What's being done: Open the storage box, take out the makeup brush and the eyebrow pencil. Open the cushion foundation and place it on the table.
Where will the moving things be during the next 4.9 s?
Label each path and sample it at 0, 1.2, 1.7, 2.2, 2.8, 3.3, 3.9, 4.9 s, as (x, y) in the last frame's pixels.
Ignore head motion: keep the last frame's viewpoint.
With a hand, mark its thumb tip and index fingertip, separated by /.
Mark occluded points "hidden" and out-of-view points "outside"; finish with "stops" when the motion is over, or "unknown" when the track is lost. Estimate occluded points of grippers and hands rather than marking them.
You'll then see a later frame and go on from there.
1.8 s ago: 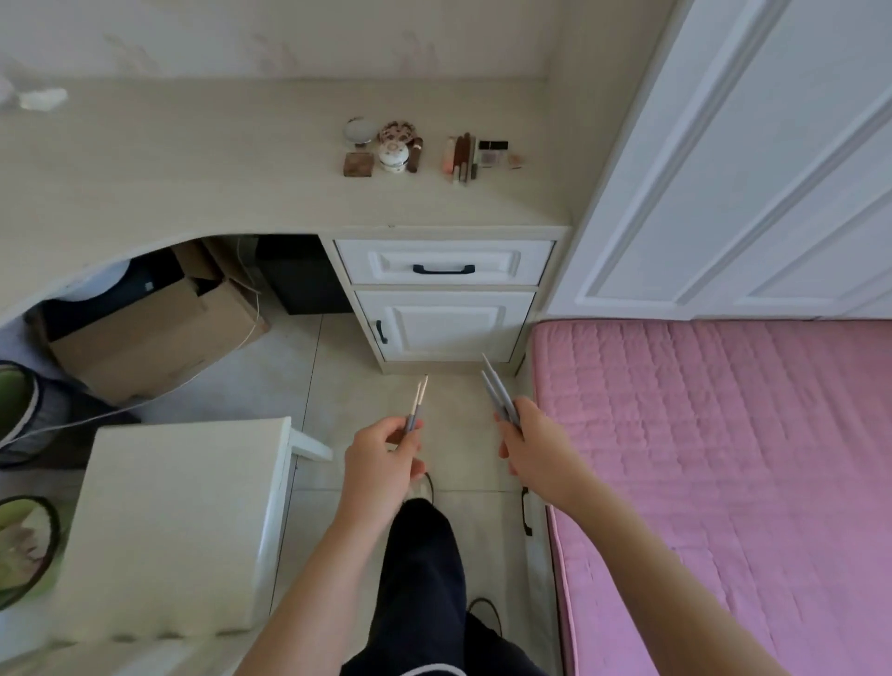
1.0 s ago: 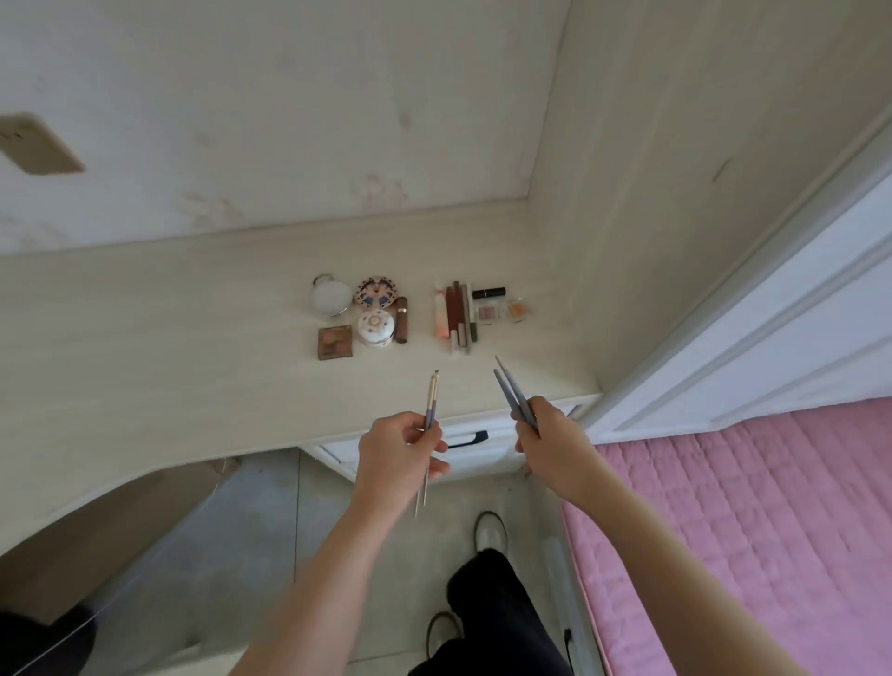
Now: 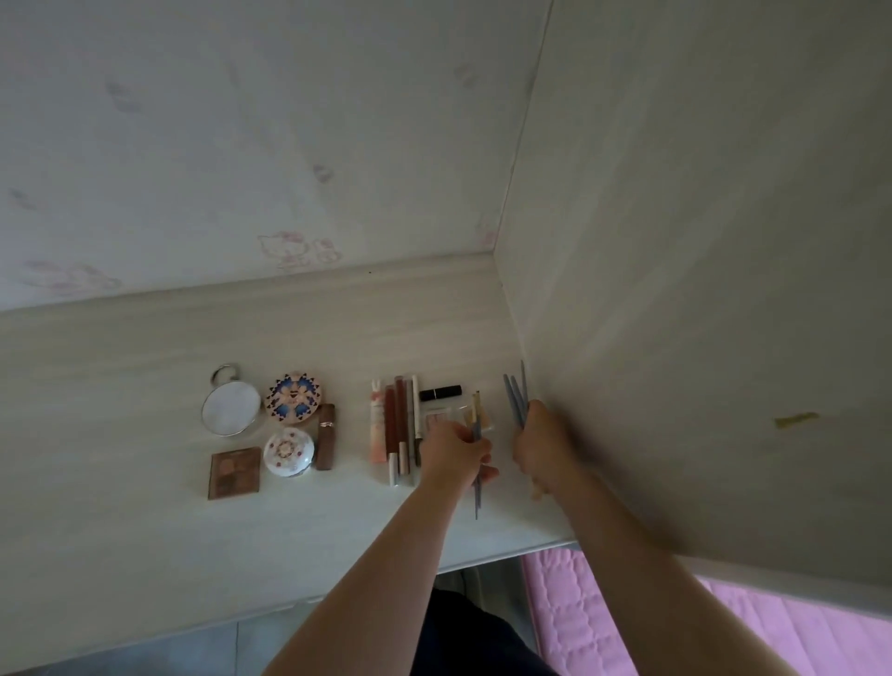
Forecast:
thin gray makeup brushes: (477, 452) (475, 451) (491, 441) (498, 430) stops
bunch of larger gray makeup brushes: (525, 421) (507, 421) (510, 418) (514, 414) (509, 404) (514, 423) stops
left hand: (486, 445)/(484, 448) (483, 439)/(486, 447) (498, 424)/(497, 435) (484, 421)/(493, 422) (421, 412)/(429, 408) (258, 456)/(268, 446) (153, 445)/(173, 424) (215, 413)/(219, 381)
right hand: (522, 436)/(522, 423) (507, 422)/(514, 415) (524, 419)/(528, 408) (516, 420)/(525, 414) (501, 411)/(502, 393) (363, 422)/(361, 391) (252, 440)/(272, 417) (226, 416)/(263, 381)

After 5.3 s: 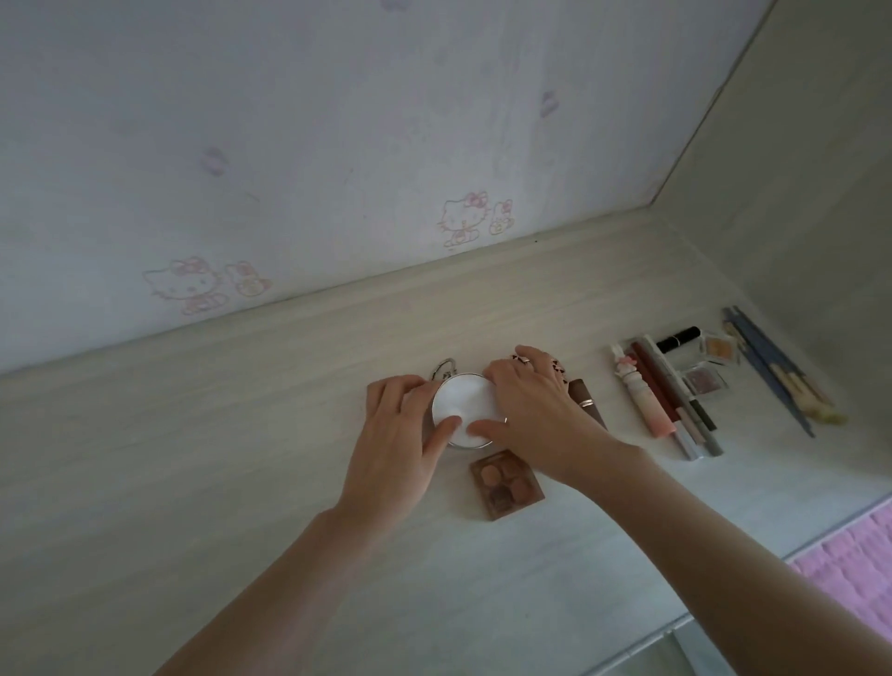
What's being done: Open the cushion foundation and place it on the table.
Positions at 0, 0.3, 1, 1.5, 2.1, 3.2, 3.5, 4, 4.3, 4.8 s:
silver cushion compact with ring: (467, 410) (467, 419) outside outside outside outside outside outside outside outside
left hand: (455, 419)/(440, 386) (460, 422)/(449, 392) outside/(269, 605) outside/(112, 606) outside/(58, 624) outside/(85, 631) outside/(87, 626) outside/(140, 598) outside/(98, 588) outside/(60, 599)
right hand: (465, 421)/(486, 370) (466, 423)/(478, 374) (313, 622)/(319, 604) outside/(91, 612) outside/(12, 619) outside/(103, 636) outside/(86, 661) outside outside/(122, 670) (73, 622)/(110, 600)

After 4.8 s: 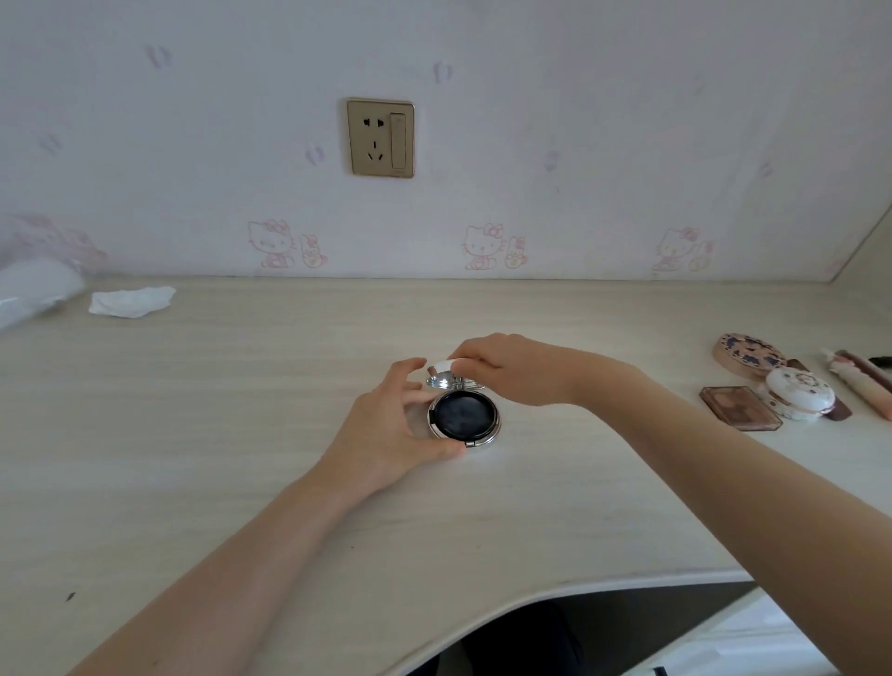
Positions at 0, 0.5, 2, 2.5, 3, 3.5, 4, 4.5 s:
silver cushion compact with ring: (461, 411) (460, 409) (393, 329) (384, 314) stops
left hand: (467, 449)/(431, 358) (461, 447)/(425, 384) (393, 347)/(390, 321) (380, 331)/(375, 305) (377, 326)/(369, 294) (544, 381)/(554, 361) (733, 394)/(727, 376) (745, 348)/(712, 332)
right hand: (452, 362)/(451, 377) (451, 367)/(445, 377) (395, 341)/(414, 298) (385, 327)/(407, 284) (431, 328)/(444, 287) (620, 384)/(614, 350) (803, 385)/(794, 360) (779, 339)/(790, 349)

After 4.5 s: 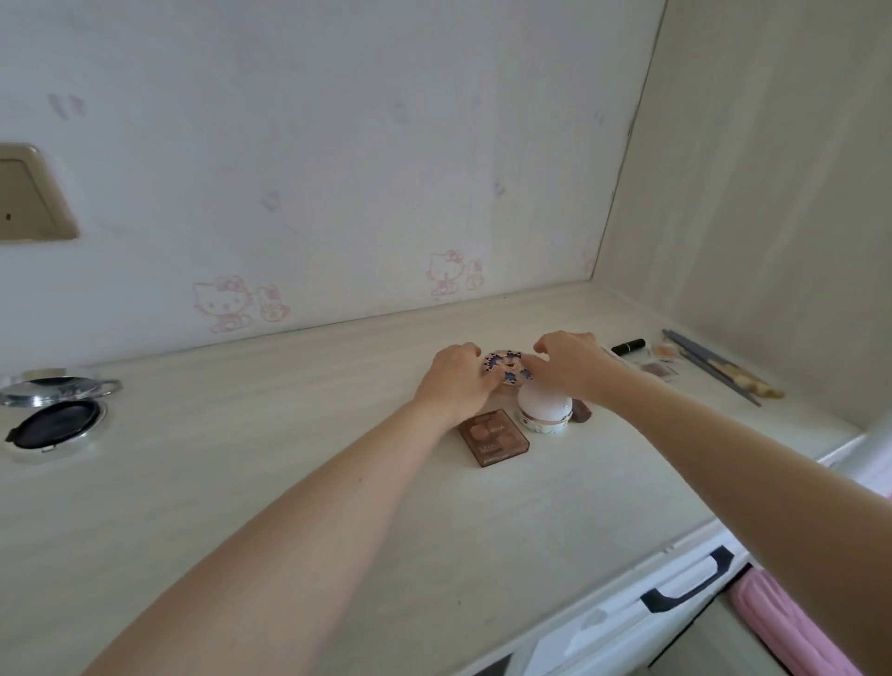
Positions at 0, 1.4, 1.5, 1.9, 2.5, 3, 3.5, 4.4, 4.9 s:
pink and blue patterned compact: (507, 368) (463, 325) (441, 324) (282, 389) (80, 503) (68, 524) (33, 554) (77, 550) (111, 563)
left hand: (500, 366)/(477, 353) (451, 330)/(439, 304) (427, 328)/(416, 299) (233, 376)/(254, 378) (10, 548)/(72, 497) (11, 578)/(74, 484) outside/(61, 495) (30, 555)/(62, 513) (114, 608)/(109, 536)
right hand: (525, 351)/(543, 356) (470, 315)/(489, 295) (452, 309)/(464, 291) (317, 360)/(316, 365) (139, 482)/(125, 492) (77, 543)/(79, 459) outside (68, 546)/(41, 507) (86, 550)/(83, 520)

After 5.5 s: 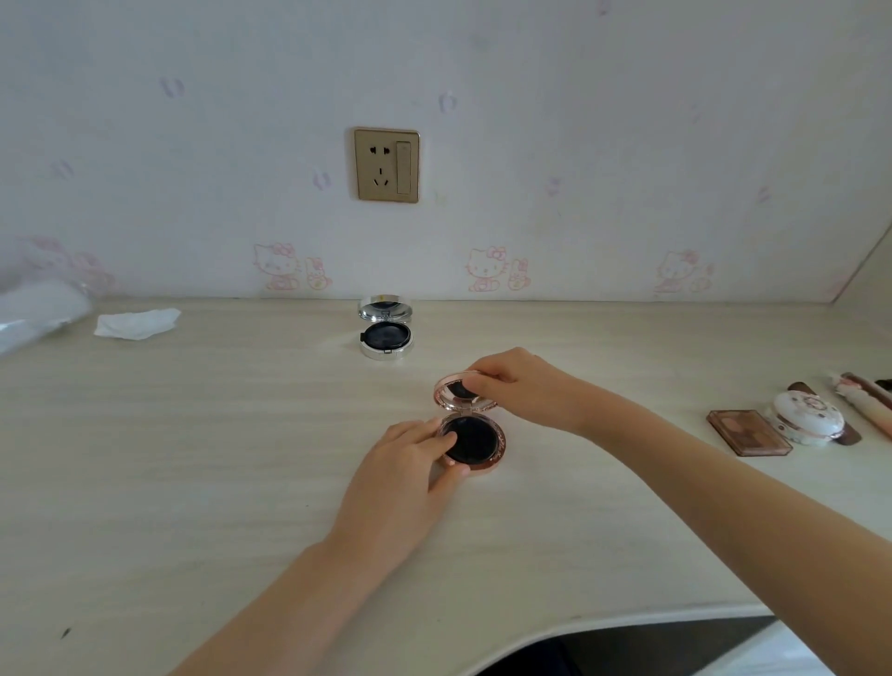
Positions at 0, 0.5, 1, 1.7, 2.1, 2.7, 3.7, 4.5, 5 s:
pink and blue patterned compact: (470, 428) (470, 427) (470, 423) (465, 338) (462, 328) stops
white floral round compact: (806, 418) (806, 418) (806, 418) (806, 418) (806, 418) (806, 418) (813, 416) (815, 393) (738, 359)
left hand: (467, 461)/(458, 423) (467, 459)/(460, 414) (471, 456)/(465, 410) (469, 358)/(461, 346) (462, 343)/(456, 332) (481, 365)/(489, 332) (808, 428)/(774, 398) (834, 412)/(796, 364) (741, 370)/(721, 345)
right hand: (463, 379)/(471, 398) (489, 406)/(495, 367) (469, 455)/(484, 387) (468, 356)/(473, 317) (468, 347)/(475, 305) (534, 367)/(537, 329) (840, 430)/(825, 388) (829, 406)/(819, 367) (757, 370)/(742, 338)

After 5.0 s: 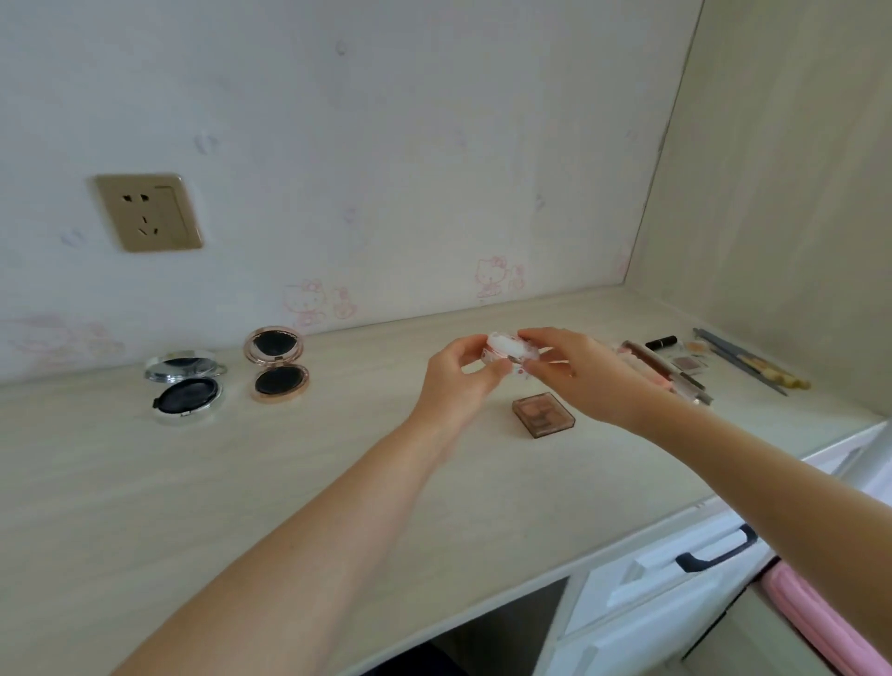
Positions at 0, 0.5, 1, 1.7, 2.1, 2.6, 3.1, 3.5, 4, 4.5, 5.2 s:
white floral round compact: (510, 353) (358, 413) (293, 450) (283, 466) (287, 477) (282, 485) (285, 479) (286, 477) (280, 474) (317, 424) (356, 361)
left hand: (509, 362)/(498, 342) (365, 446)/(346, 390) (296, 480)/(288, 430) (290, 504)/(280, 445) (290, 516)/(259, 424) (295, 512)/(260, 443) (296, 516)/(250, 441) (293, 515)/(253, 442) (300, 511)/(247, 437) (332, 454)/(293, 394) (367, 375)/(341, 345)
right hand: (522, 360)/(512, 332) (373, 427)/(362, 381) (288, 490)/(266, 423) (268, 488)/(258, 441) (281, 474)/(256, 439) (264, 486)/(264, 453) (268, 433)/(288, 435) (270, 432)/(289, 428) (281, 503)/(304, 418) (321, 443)/(339, 378) (364, 374)/(377, 325)

